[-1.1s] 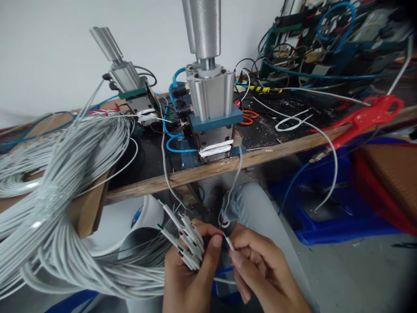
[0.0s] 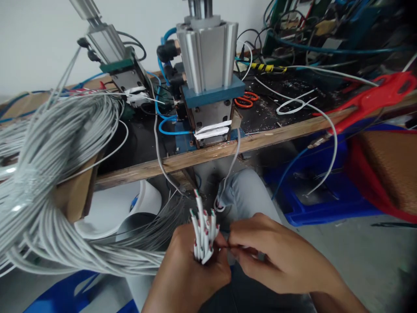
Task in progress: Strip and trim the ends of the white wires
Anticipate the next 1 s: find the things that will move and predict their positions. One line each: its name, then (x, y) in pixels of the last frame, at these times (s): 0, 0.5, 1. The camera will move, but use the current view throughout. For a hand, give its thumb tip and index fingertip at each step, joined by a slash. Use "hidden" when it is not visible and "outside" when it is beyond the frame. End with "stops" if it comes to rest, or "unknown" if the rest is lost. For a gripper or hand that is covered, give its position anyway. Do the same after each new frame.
bundle of white wires: (203, 235) (198, 222) (188, 226)
left hand: (220, 248)/(226, 257) (224, 222)/(224, 234) (216, 218)/(217, 231)
right hand: (236, 250)/(245, 269) (226, 224)/(218, 246) (217, 224)/(201, 234)

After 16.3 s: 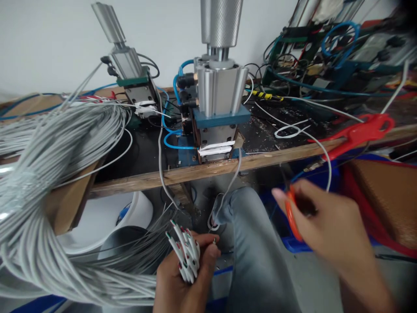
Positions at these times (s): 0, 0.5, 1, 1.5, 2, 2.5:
bundle of white wires: hidden (196, 242) (149, 247) (177, 245) (180, 248) (188, 249)
orange-handled scissors: (292, 211) (250, 112) stops
right hand: (275, 189)/(297, 211) (237, 178)/(230, 180) (247, 215)/(241, 232) (216, 248)/(215, 267) (221, 260)/(223, 275) (223, 258)/(232, 283)

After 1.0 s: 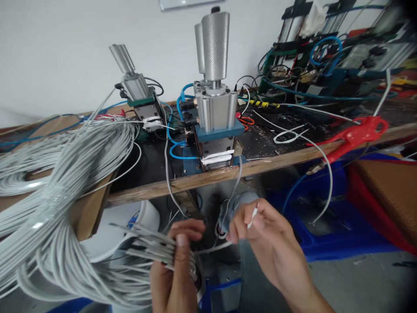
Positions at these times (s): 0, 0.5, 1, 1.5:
bundle of white wires: (163, 249) (187, 247) (189, 251) (196, 252)
left hand: (191, 231)/(207, 246) (219, 239)/(222, 245) (218, 251)/(222, 254) (224, 255)/(226, 266)
right hand: (247, 217)/(244, 234) (222, 250)/(222, 269) (228, 263)/(230, 276) (229, 260)/(238, 284)

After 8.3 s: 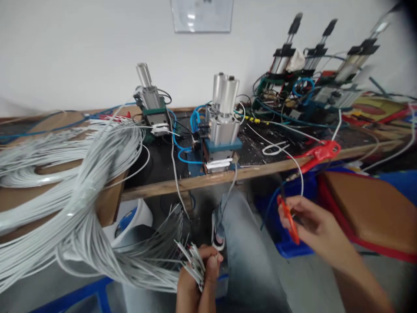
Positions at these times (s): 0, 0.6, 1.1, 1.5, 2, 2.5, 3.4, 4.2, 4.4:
bundle of white wires: (194, 265) (195, 259) (195, 249) (192, 253) (192, 253) (192, 251) (197, 242) (198, 238) (199, 242)
orange-handled scissors: (289, 217) (245, 277) (242, 268) (240, 271) (239, 266) (238, 264) (238, 257) (237, 257) (236, 260)
left hand: (219, 247)/(222, 264) (218, 246)/(223, 258) (220, 241)/(216, 246) (215, 244)/(217, 252) (215, 243)/(217, 252) (214, 241)/(216, 252) (219, 240)/(215, 250) (221, 238)/(217, 248) (223, 242)/(218, 247)
right hand: (281, 215)/(284, 217) (243, 276)/(255, 285) (239, 266)/(247, 272) (236, 271)/(242, 275) (236, 262)/(243, 266) (234, 261)/(239, 264) (235, 252)/(237, 254) (232, 254)/(237, 259) (232, 258)/(241, 267)

